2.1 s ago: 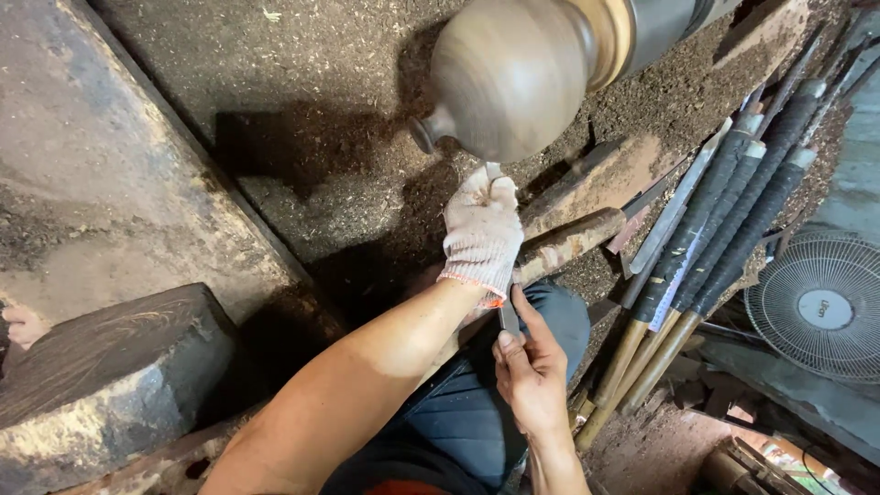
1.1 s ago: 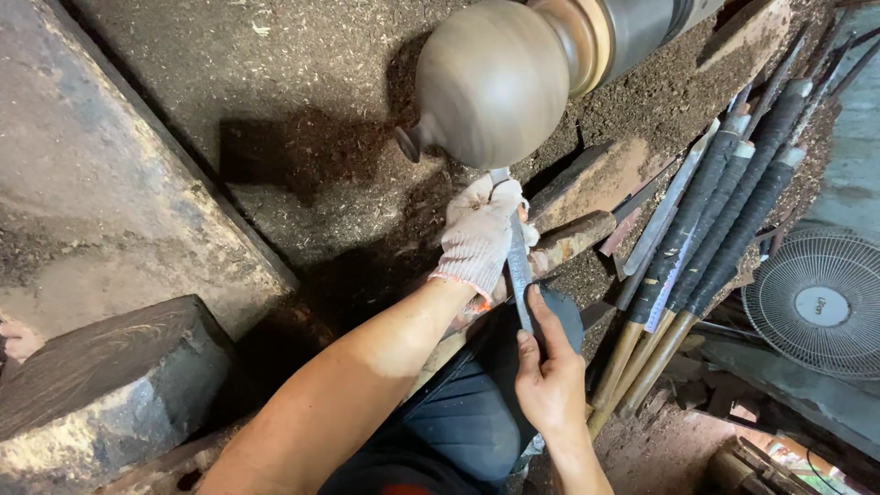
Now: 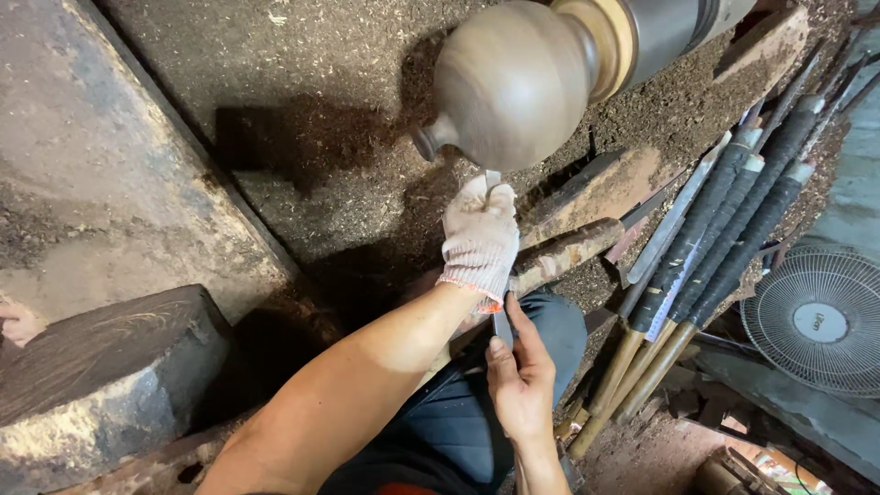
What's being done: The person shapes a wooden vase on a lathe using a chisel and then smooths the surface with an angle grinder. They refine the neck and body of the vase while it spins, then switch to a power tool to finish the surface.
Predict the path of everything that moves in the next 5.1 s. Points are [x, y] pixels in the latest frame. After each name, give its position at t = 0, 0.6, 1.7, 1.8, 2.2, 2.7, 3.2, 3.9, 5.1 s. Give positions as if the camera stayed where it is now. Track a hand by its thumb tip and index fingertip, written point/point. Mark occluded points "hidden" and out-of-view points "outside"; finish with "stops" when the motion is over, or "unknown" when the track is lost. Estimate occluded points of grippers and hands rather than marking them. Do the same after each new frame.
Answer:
flat steel chisel with square tip: [500, 309] [496, 314] [472, 316] [472, 316] [474, 314] [483, 308] [491, 296] [508, 274] [479, 310]
left hand: [501, 191]/[502, 181] [488, 187]/[488, 185] [481, 180]/[479, 186] [481, 178]/[479, 188] [484, 185]/[477, 189] [488, 194]/[484, 190] [507, 191]/[512, 192] [520, 185]/[522, 191] [484, 199]/[480, 194]
right hand: [494, 344]/[509, 300] [501, 342]/[504, 296] [475, 342]/[483, 300] [478, 342]/[484, 302] [479, 341]/[485, 301] [479, 342]/[489, 300] [486, 343]/[499, 299] [507, 336]/[522, 297] [482, 338]/[485, 297]

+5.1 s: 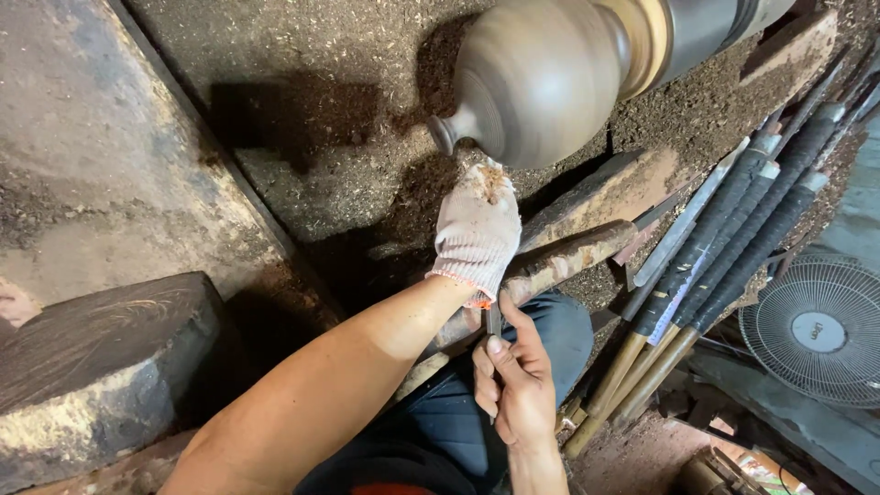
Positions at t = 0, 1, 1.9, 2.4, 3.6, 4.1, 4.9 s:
flat steel chisel with square tip: [492, 309] [504, 293] [523, 294] [471, 293] [454, 299] stops
long wooden tool rest bar: [520, 281] [520, 281] [541, 318] [421, 354] [477, 233] stops
left hand: [504, 196]/[500, 190] [520, 181]/[520, 175] [518, 308]/[491, 257] [338, 368]/[368, 296] [479, 179]/[472, 176] [476, 176]/[466, 180] [479, 183]/[470, 180]
right hand: [495, 338]/[500, 296] [498, 344]/[513, 300] [519, 371]/[544, 330] [458, 375]/[485, 314] [455, 325]/[469, 279] stops

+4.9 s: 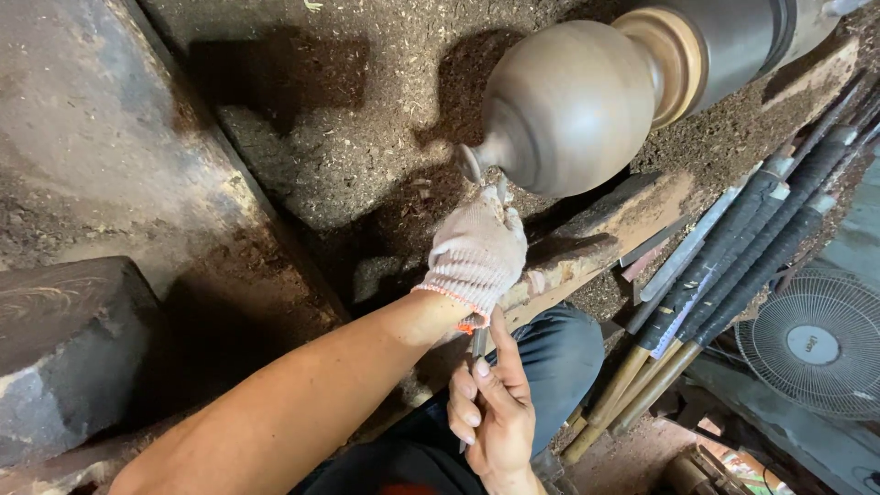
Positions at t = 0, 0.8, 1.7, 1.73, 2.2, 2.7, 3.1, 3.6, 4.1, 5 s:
flat steel chisel with square tip: [480, 334] [481, 330] [483, 330] [483, 330] [481, 339] [482, 337] [489, 332] [504, 322] [546, 313] [711, 240]
left hand: [512, 213]/[500, 207] [517, 211]/[504, 202] [520, 213]/[504, 204] [520, 213]/[504, 205] [512, 209]/[499, 214] [512, 216]/[499, 224] [523, 224]/[505, 217] [539, 225]/[514, 218] [605, 217]/[566, 194] [457, 195]/[420, 155]
right hand: [486, 362]/[496, 311] [476, 362]/[498, 311] [473, 365]/[498, 313] [472, 366]/[498, 313] [470, 373]/[488, 315] [481, 369]/[490, 319] [479, 371]/[501, 319] [486, 374]/[513, 326] [523, 395]/[550, 347] [664, 298]/[682, 289]

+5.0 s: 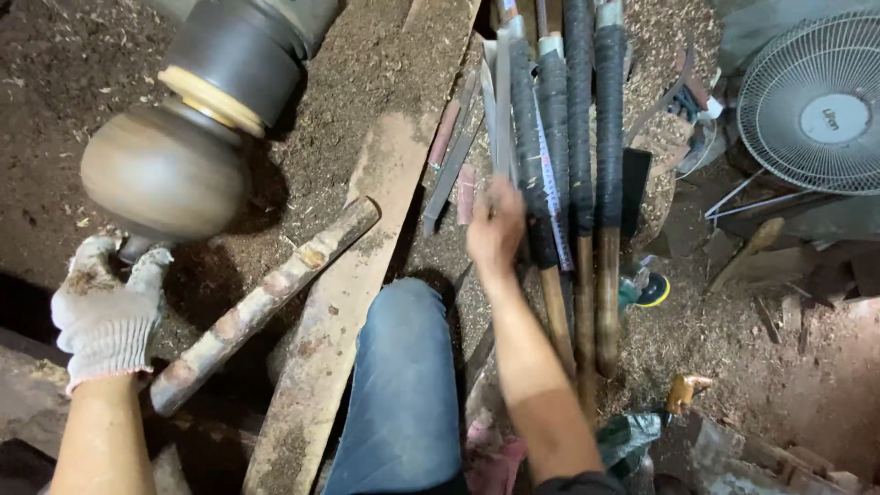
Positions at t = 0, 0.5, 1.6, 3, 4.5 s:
flat steel chisel with square tip: [503, 124] [497, 141] hidden hidden hidden
flat steel chisel with rounded tip: hidden hidden [506, 154] [271, 305] [283, 302]
long wooden tool rest bar: [213, 346] [210, 336] [241, 300] [283, 271] [283, 271]
left hand: [167, 259]/[124, 253] [185, 402]/[140, 374] [188, 339]/[180, 324] [232, 248]/[243, 248] [220, 226]/[241, 227]
right hand: [480, 203]/[487, 185] [460, 236]/[474, 213] [518, 201]/[519, 202] [297, 356]/[298, 311] [308, 335]/[314, 298]

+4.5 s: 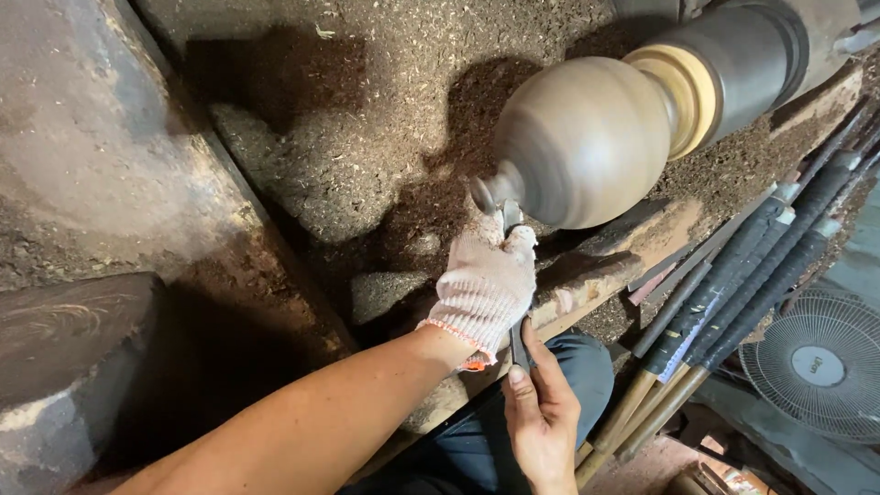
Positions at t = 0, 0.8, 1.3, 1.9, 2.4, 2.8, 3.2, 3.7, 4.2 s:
flat steel chisel with rounded tip: [518, 330] [521, 331] [524, 324] [523, 326] [522, 332] [507, 346] stops
left hand: [525, 223]/[512, 219] [526, 230]/[520, 234] [532, 240]/[525, 247] [532, 232]/[532, 230] [523, 227]/[509, 207] [515, 231]/[498, 217] [518, 229]/[501, 222] [518, 236]/[503, 221] [519, 238]/[507, 225]

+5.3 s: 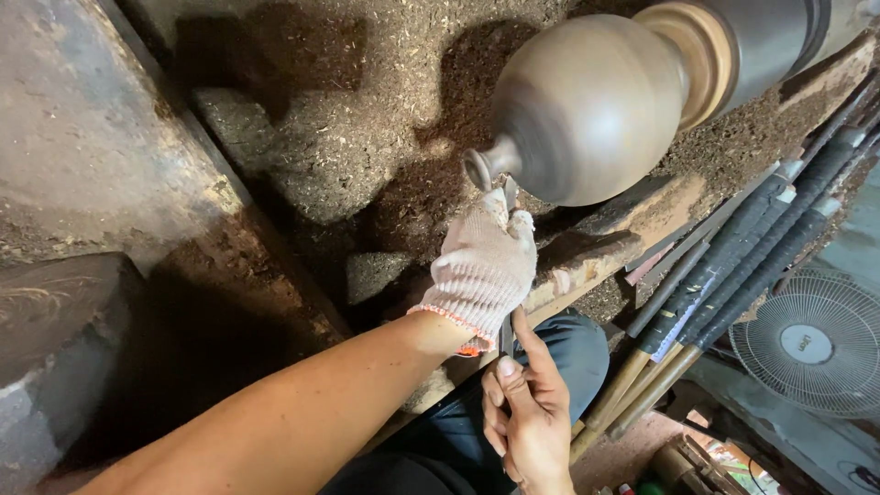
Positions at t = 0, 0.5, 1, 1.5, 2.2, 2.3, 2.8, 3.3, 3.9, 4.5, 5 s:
flat steel chisel with rounded tip: [506, 330] [509, 330] [533, 271] [538, 244] [538, 230] [537, 230] [540, 229] stops
long wooden tool rest bar: [547, 285] [547, 285] [427, 308] [430, 314] [501, 300] stops
left hand: [519, 213]/[512, 206] [523, 213]/[512, 200] [487, 286]/[445, 295] [475, 326]/[408, 280] [493, 172]/[509, 173] [496, 171]/[512, 172] [497, 169]/[512, 174] [497, 170]/[508, 171] [506, 163]/[517, 168] [515, 162]/[522, 165] [502, 167]/[512, 160]
right hand: [504, 363]/[513, 312] [506, 361]/[515, 313] [550, 339]/[562, 296] [577, 318]/[578, 273] [574, 313]/[566, 252] [572, 311]/[563, 250] [570, 303]/[570, 250] [571, 300]/[571, 248] [576, 296]/[580, 246] [571, 298]/[573, 249] [571, 306]/[580, 256]

